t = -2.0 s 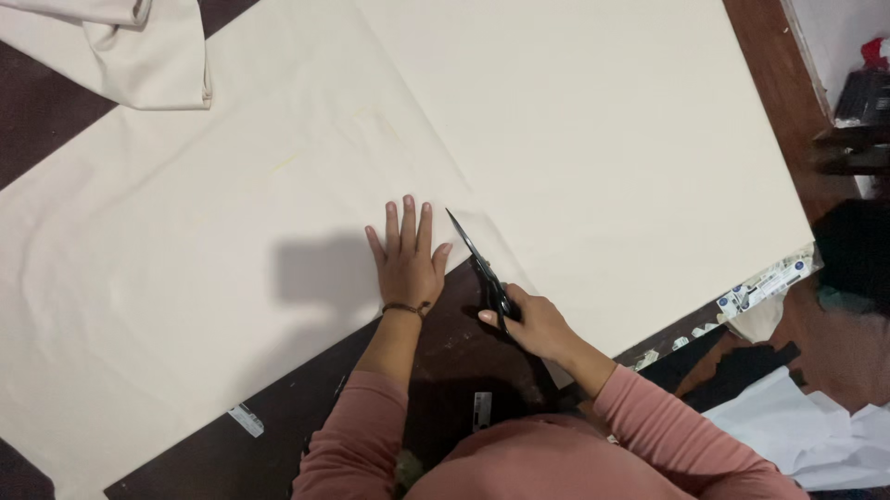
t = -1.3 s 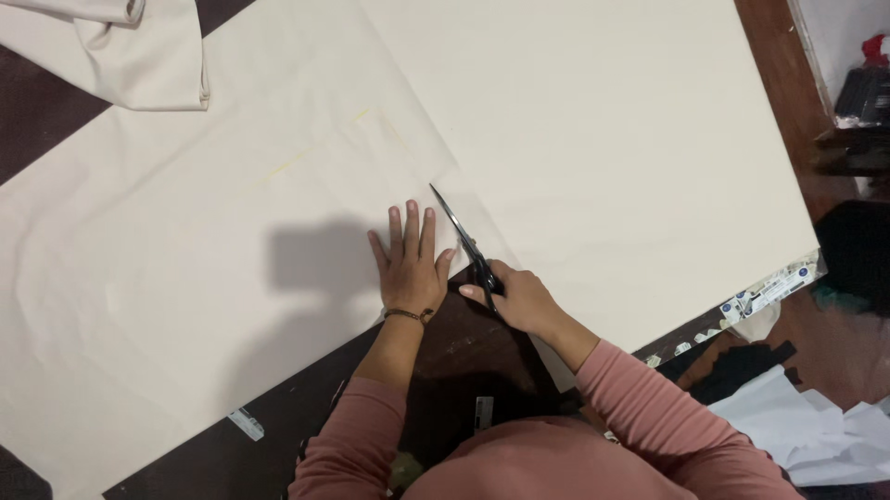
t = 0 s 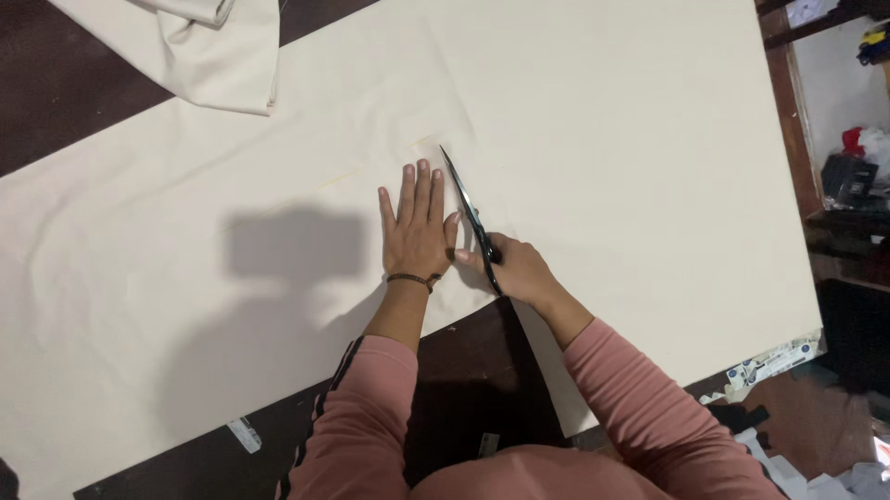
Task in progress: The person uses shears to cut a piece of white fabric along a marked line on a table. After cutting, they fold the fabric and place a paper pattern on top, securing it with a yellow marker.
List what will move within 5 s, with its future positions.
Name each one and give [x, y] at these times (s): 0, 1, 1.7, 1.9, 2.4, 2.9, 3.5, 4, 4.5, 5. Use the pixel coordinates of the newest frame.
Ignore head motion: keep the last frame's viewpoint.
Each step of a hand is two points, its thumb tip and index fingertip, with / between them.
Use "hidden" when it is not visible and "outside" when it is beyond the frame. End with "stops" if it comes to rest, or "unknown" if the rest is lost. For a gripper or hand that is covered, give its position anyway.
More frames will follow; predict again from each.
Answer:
black-handled shears: [477, 228] [642, 204] [639, 217] [623, 215] [584, 215] [564, 212] [512, 207] [473, 201] [434, 196] [378, 192]
left hand: [461, 220]/[442, 180] [561, 281]/[562, 237] [581, 301]/[586, 257] [581, 301]/[587, 257] [584, 301]/[591, 252] [591, 300]/[598, 254] [529, 309]/[534, 297] [307, 252]/[284, 215] [314, 249]/[289, 213] [313, 248]/[293, 212]
right hand: [453, 259]/[479, 264] [654, 249]/[681, 239] [651, 268]/[683, 251] [637, 264]/[668, 249] [600, 266]/[615, 242] [580, 255]/[617, 245] [517, 255]/[545, 231] [481, 249]/[488, 237] [442, 242]/[472, 228] [372, 247]/[424, 221]

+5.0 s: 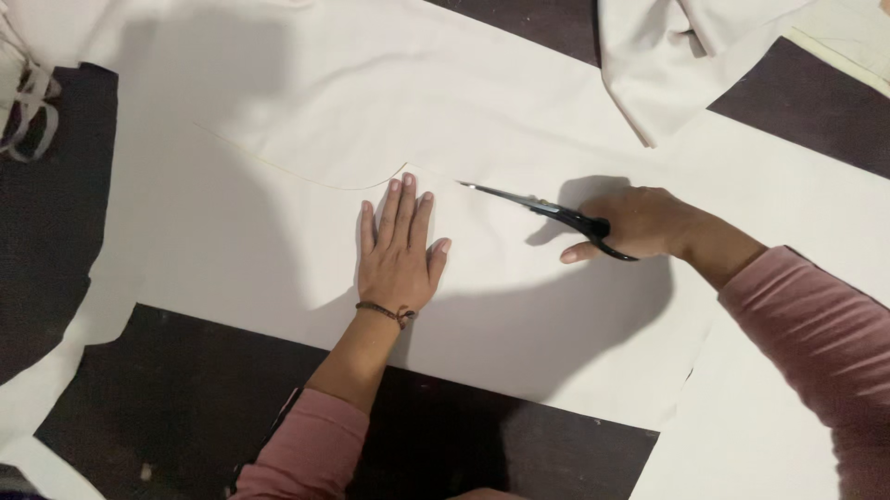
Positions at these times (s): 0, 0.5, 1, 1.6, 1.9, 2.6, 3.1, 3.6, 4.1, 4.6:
black-handled shears: [553, 211] [519, 202] [499, 197] [480, 138] [459, 121] [464, 147] [452, 178] [427, 199] [369, 210] [354, 206]
left hand: [449, 249]/[431, 204] [451, 250]/[434, 203] [451, 253]/[436, 205] [441, 251]/[428, 206] [438, 245]/[428, 203] [431, 251]/[430, 219] [310, 225]/[253, 175] [320, 225]/[257, 171] stops
right hand: [544, 271]/[590, 252] [527, 252]/[572, 246] [504, 247]/[548, 241] [522, 186]/[549, 153] [516, 148]/[526, 119] [506, 192]/[533, 156] [477, 225]/[517, 199] [435, 252]/[486, 233] [372, 269]/[431, 253] [346, 264]/[406, 257]

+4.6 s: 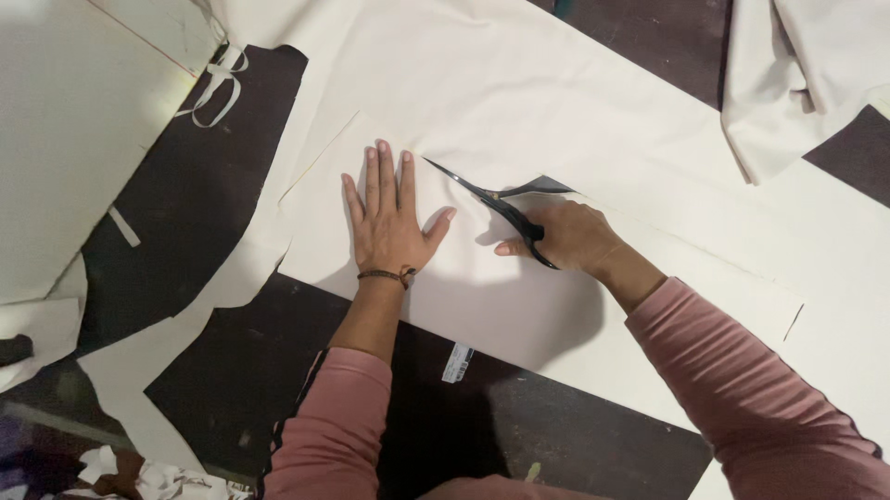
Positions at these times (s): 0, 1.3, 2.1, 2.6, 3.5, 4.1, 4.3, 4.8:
black-handled shears: [496, 203] [434, 173] [481, 323] [350, 411] [249, 321] [294, 306] [299, 297] [310, 267]
left hand: [454, 219]/[410, 161] [448, 219]/[400, 161] [444, 216]/[398, 160] [266, 269]/[275, 244] [248, 272]/[261, 249] stops
right hand: [487, 254]/[532, 254] [452, 222]/[468, 224] [475, 385]/[492, 370] [327, 454]/[352, 462] [198, 339]/[221, 374] [262, 341]/[300, 367] [265, 336]/[306, 358] [289, 317]/[326, 334]

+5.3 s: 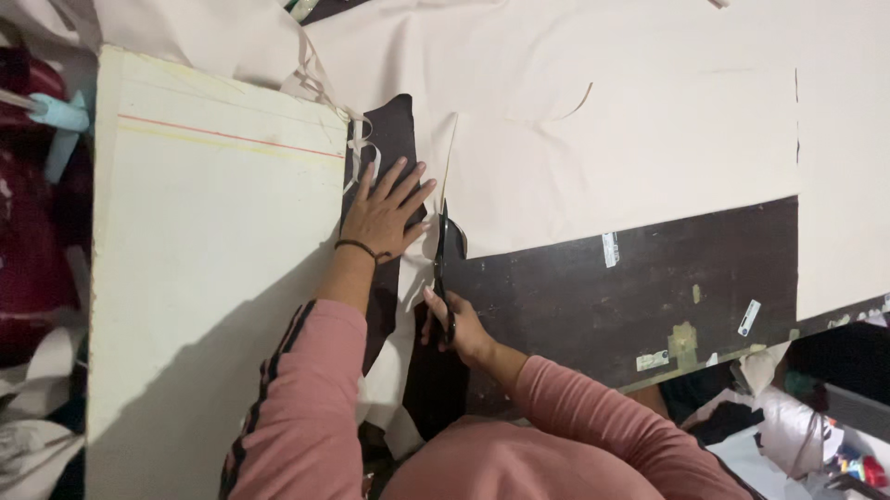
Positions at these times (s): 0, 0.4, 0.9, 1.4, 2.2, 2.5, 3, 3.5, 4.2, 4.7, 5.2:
black-handled shears: [441, 271] [434, 260] [436, 237] [437, 216] [437, 184] [434, 182] [433, 174] [526, 310] [554, 288] stops
white fabric bodice panel: [619, 156] [619, 156] [619, 156] [619, 156] [619, 156] [619, 156] [619, 156] [619, 156] [610, 170] [627, 144] [593, 160]
left hand: [430, 232]/[434, 191] [424, 235]/[433, 188] [421, 236]/[430, 186] [420, 226]/[428, 182] [425, 151]/[431, 108] [420, 154]/[429, 105] [412, 148]/[429, 105] [451, 206]/[428, 183] [503, 227]/[488, 188] [745, 195]/[741, 165] [614, 201]/[592, 197]
right hand: [427, 293]/[428, 322] [412, 285]/[420, 312] [413, 253]/[420, 283] [413, 231]/[422, 260] [411, 203]/[416, 242] [409, 196]/[415, 231] [412, 186]/[417, 222] [532, 361]/[548, 341] [577, 317]/[597, 269] [753, 180]/[760, 166] [757, 194]/[759, 189]

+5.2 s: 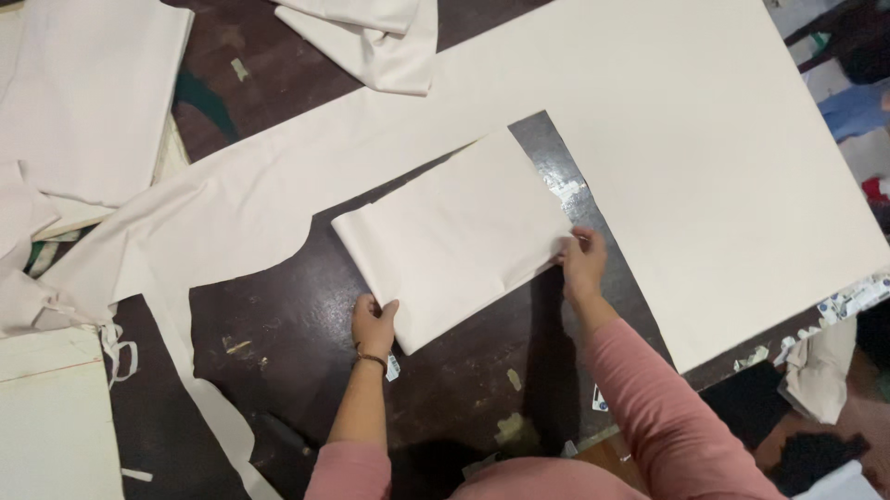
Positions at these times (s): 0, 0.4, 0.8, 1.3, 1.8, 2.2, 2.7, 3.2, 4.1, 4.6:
black-handled shears: [278, 431] [278, 431] [278, 431] [278, 431] [278, 431] [310, 473] [402, 420] [594, 320] [574, 143] [564, 119]
white fabric bodice panel: [452, 236] [460, 257] [432, 211] [82, 60] [114, 110] stops
left hand: [400, 306]/[384, 306] [396, 338]/[385, 316] [360, 223]/[347, 201] outside [245, 457]/[237, 436] [256, 489]/[244, 465] [247, 474]/[244, 462] [458, 276]/[451, 255] [533, 145]/[520, 121] [533, 146]/[519, 123]
right hand: [567, 247]/[575, 237] [559, 275]/[579, 250] [554, 274]/[576, 249] [557, 274]/[580, 249] outside outside [426, 460]/[433, 443] [602, 354]/[595, 352] [566, 182]/[580, 195] [552, 139]/[562, 163]

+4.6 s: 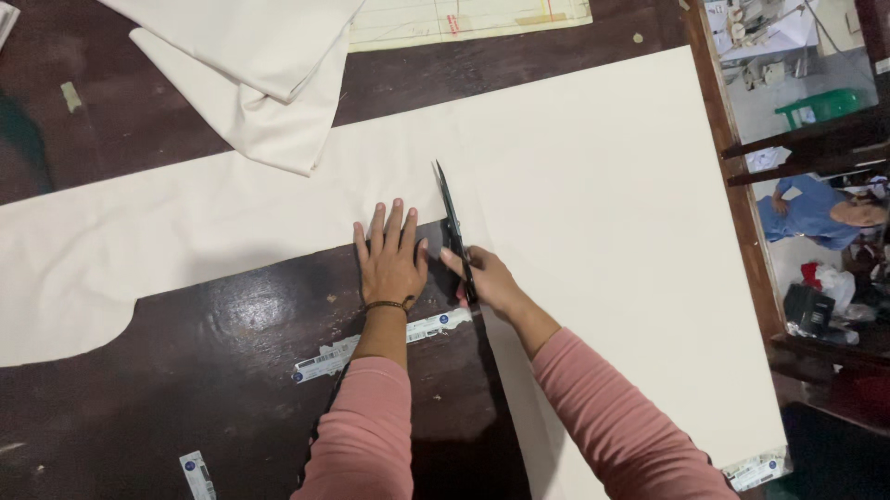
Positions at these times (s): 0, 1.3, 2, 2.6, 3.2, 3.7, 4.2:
black-handled shears: [456, 236] [430, 325] [592, 315] [188, 456] [185, 472] [244, 423] [297, 433]
long white fabric offcut: [139, 236] [155, 297] [64, 448] outside [133, 421] outside outside
large white fabric sheet: [619, 264] [619, 264] [629, 227] [423, 333] [370, 351] [376, 318] [381, 310]
left hand: [427, 249]/[416, 217] [357, 395]/[353, 392] outside outside outside outside outside
right hand: [436, 259]/[451, 281] [433, 353]/[464, 356] [604, 330]/[622, 334] [224, 490]/[241, 468] outside/[227, 488] [253, 474]/[281, 451] [313, 481]/[343, 453]

